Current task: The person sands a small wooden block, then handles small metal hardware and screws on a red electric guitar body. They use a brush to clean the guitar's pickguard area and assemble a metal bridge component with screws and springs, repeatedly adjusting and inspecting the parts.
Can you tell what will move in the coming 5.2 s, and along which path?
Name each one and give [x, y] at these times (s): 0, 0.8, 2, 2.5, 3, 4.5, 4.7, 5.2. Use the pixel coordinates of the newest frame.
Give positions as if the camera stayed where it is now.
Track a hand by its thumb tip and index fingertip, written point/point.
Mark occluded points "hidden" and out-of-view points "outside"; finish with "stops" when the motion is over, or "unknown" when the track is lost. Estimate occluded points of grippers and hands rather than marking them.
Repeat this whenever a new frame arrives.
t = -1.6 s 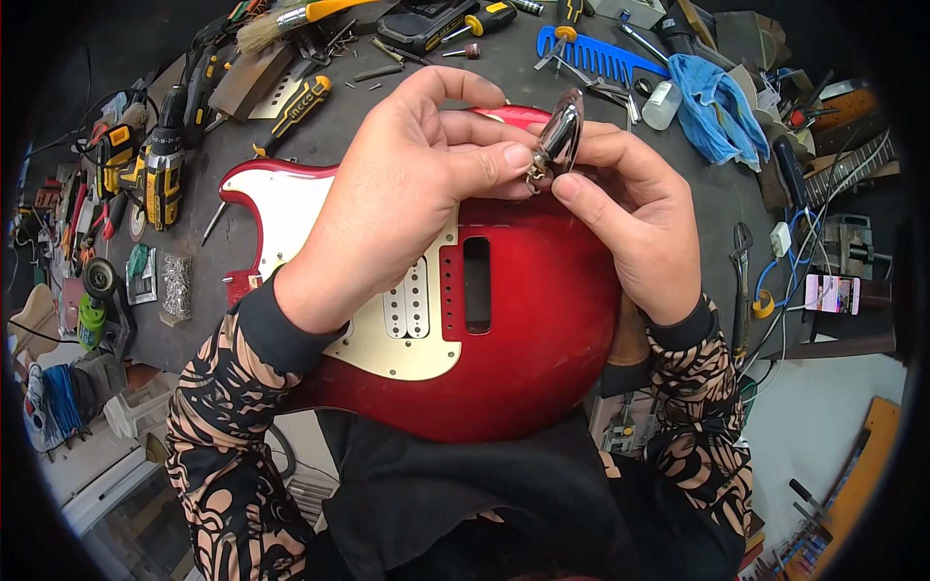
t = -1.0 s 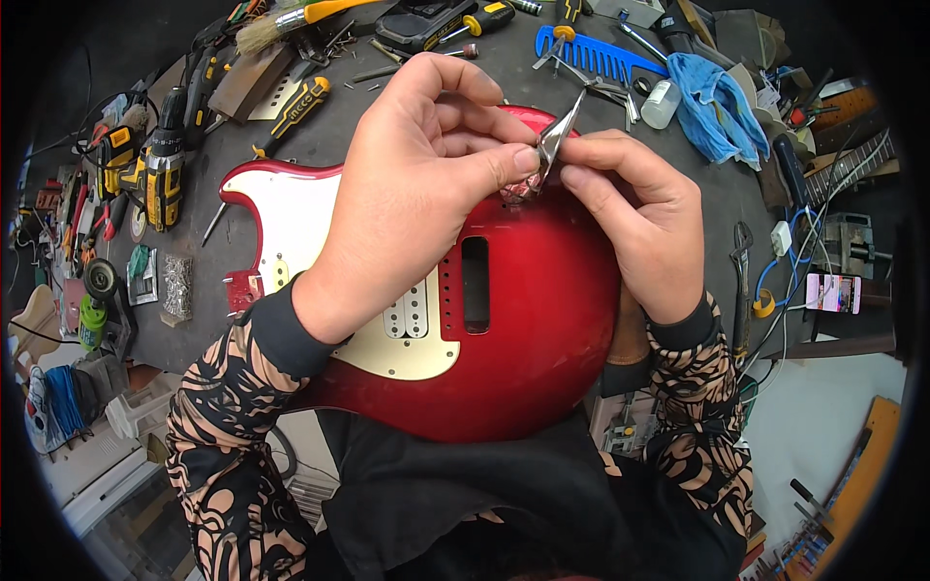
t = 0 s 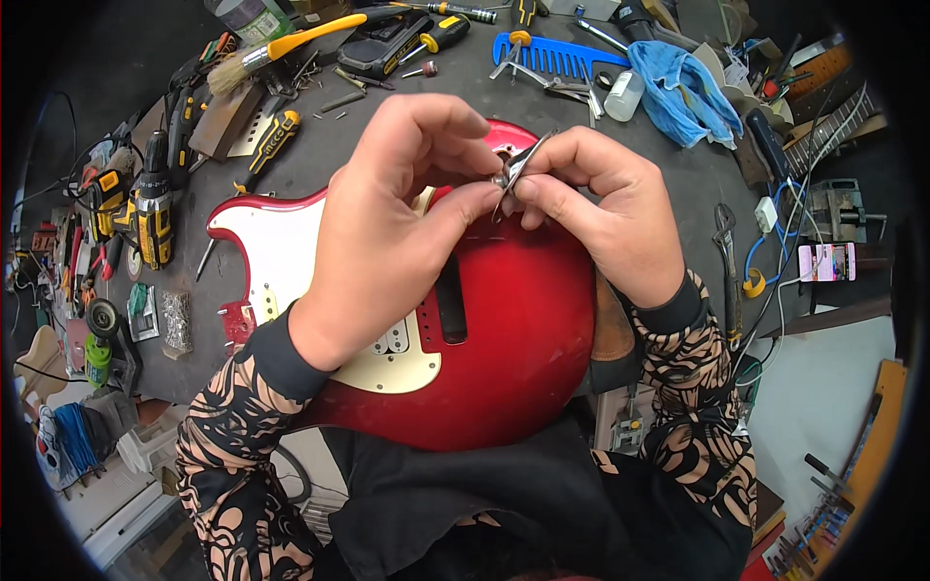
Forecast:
chrome jack plate with output jack: [519, 170] [509, 167] [530, 166] [457, 184] [442, 182] hidden [497, 179] [518, 171]
left hand: [489, 193]/[474, 121] [485, 201]/[484, 178] [514, 205]/[528, 172] [428, 168]/[435, 162] [446, 168]/[454, 175] [460, 208]/[477, 183] [464, 207]/[472, 181] [491, 193]/[502, 169]
right hand: [529, 180]/[524, 176] [523, 181]/[510, 176] [539, 188]/[542, 178] [489, 190]/[493, 179] [452, 180]/[457, 170] [513, 186]/[520, 174] [523, 195]/[530, 185] [529, 193]/[531, 175]

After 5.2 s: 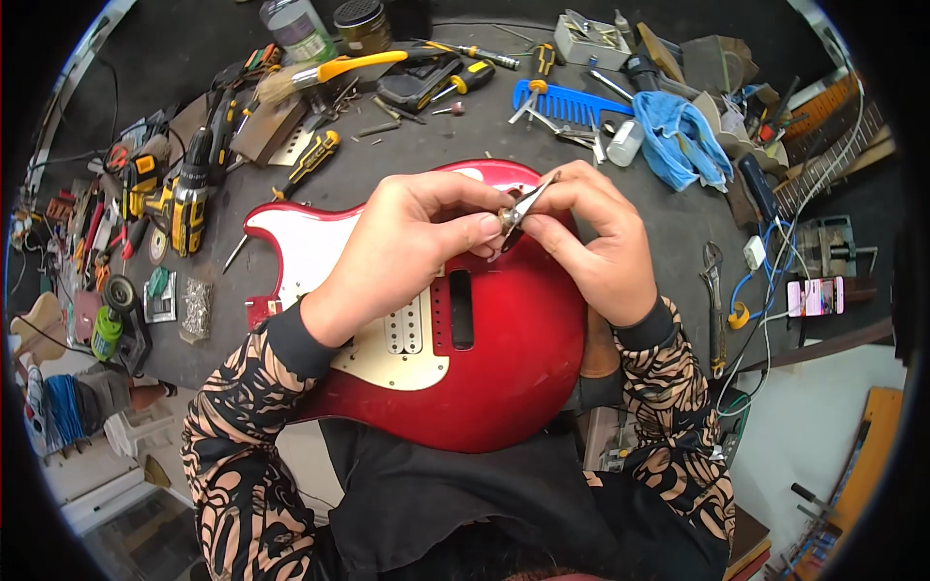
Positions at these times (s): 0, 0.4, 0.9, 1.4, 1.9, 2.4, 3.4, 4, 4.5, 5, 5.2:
left hand: [500, 225]/[510, 205] [502, 229]/[505, 214] [496, 233]/[503, 209] [502, 237]/[510, 207] [502, 232]/[510, 201] [501, 237]/[511, 203] [491, 208]/[497, 192] [494, 210]/[497, 185] [486, 222]/[493, 192] [484, 219]/[501, 194] [498, 222]/[498, 198]
right hand: [531, 226]/[534, 211] [532, 223]/[537, 212] [529, 219]/[539, 213] [529, 216]/[539, 209] [536, 221]/[539, 207] [532, 220]/[539, 211] [528, 210]/[525, 204] [528, 212]/[525, 205] [528, 212]/[525, 202] [533, 209]/[528, 200] [538, 208]/[532, 193]

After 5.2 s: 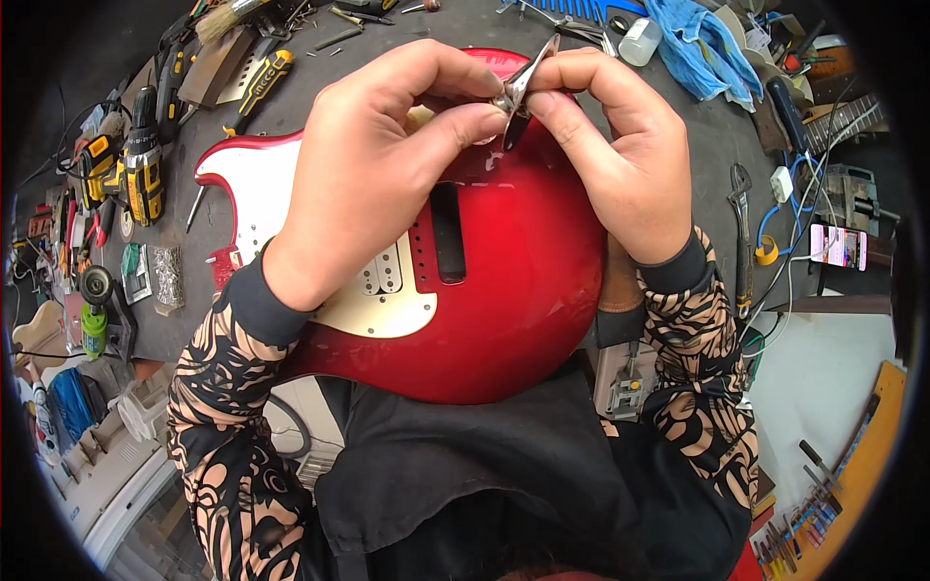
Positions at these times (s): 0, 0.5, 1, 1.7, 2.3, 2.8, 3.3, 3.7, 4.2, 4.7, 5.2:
left hand: [490, 119]/[488, 90] [491, 101]/[498, 77] [485, 107]/[496, 91] [480, 111]/[490, 82] [474, 114]/[489, 92] [481, 105]/[493, 87] [477, 109]/[482, 92] [478, 118]/[481, 91] [492, 113]/[491, 58] [477, 95]/[494, 55] [472, 70]/[482, 69]
right hand: [542, 100]/[533, 82] [536, 99]/[530, 81] [531, 103]/[527, 94] [538, 102]/[529, 81] [533, 107]/[527, 91] [536, 109]/[528, 89] [528, 108]/[526, 94] [547, 109]/[555, 65] [554, 86]/[531, 36] [557, 82]/[525, 66] [558, 128]/[536, 98]

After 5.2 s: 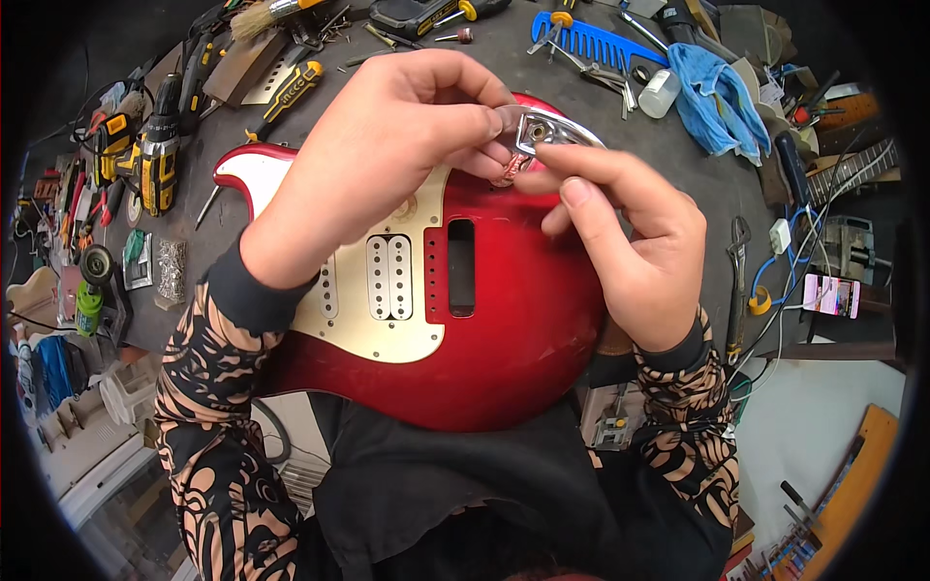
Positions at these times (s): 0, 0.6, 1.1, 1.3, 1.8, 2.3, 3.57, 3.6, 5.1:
chrome jack plate with output jack: [543, 132] [515, 159] [528, 133] [524, 124] [524, 125] [523, 123] [520, 132] [520, 131] [526, 149]
left hand: [504, 115]/[511, 112] [530, 106]/[533, 102] [499, 134]/[500, 128] [485, 127]/[494, 117] [469, 146]/[482, 127] [492, 130]/[488, 108] [507, 153]/[502, 131] [509, 155]/[503, 129] [491, 160]/[517, 136]
right hand: [578, 180]/[560, 148] [541, 190]/[542, 188] [576, 117]/[553, 103] [567, 102]/[538, 95] [575, 109]/[546, 98] [564, 149]/[563, 131] [546, 163]/[555, 146] stops

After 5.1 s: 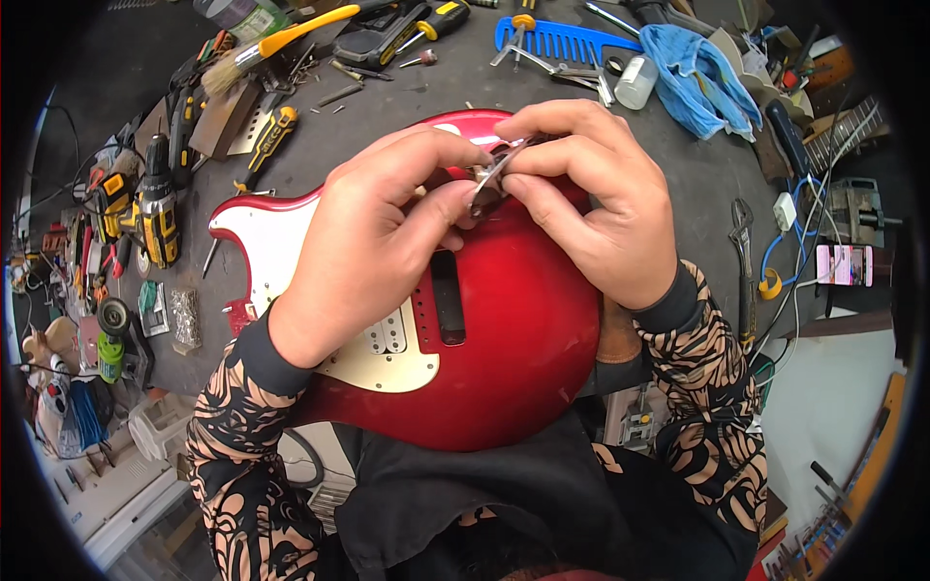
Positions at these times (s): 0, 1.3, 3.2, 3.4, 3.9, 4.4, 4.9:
chrome jack plate with output jack: [496, 171] [453, 135] [486, 129] [480, 146] [499, 177] [486, 166] [477, 176]
small silver combination wrench: hidden hidden hidden [736, 159] [542, 170] [524, 164] [510, 174]
left hand: [462, 188]/[485, 159] [430, 151]/[426, 123] [472, 172]/[479, 111] [462, 170]/[470, 124] [479, 195]/[490, 149] [463, 180]/[481, 143] [459, 190]/[473, 150]

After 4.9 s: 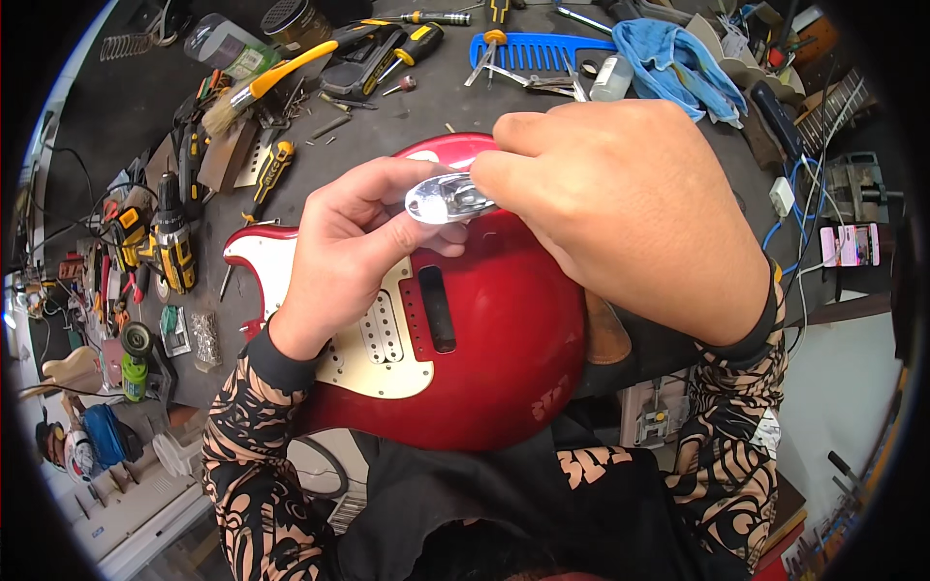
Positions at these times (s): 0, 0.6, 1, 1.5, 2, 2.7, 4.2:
chrome jack plate with output jack: [450, 198] [442, 201] [443, 201] [445, 202] [443, 202] [456, 173] [455, 163]
small silver combination wrench: [474, 195] [468, 200] [469, 201] [471, 206] [466, 207] [576, 112] [622, 170]
left hand: [433, 213]/[446, 173] [433, 215]/[440, 181] [434, 219]/[442, 188] [435, 219]/[446, 188] [426, 217]/[445, 197] [420, 195]/[448, 147] [427, 175]/[427, 139]
right hand: [541, 197]/[528, 183] [532, 200]/[515, 181] [520, 192]/[511, 178] [523, 194]/[502, 179] [529, 200]/[503, 184] [599, 110]/[581, 81] [486, 195]/[511, 178]

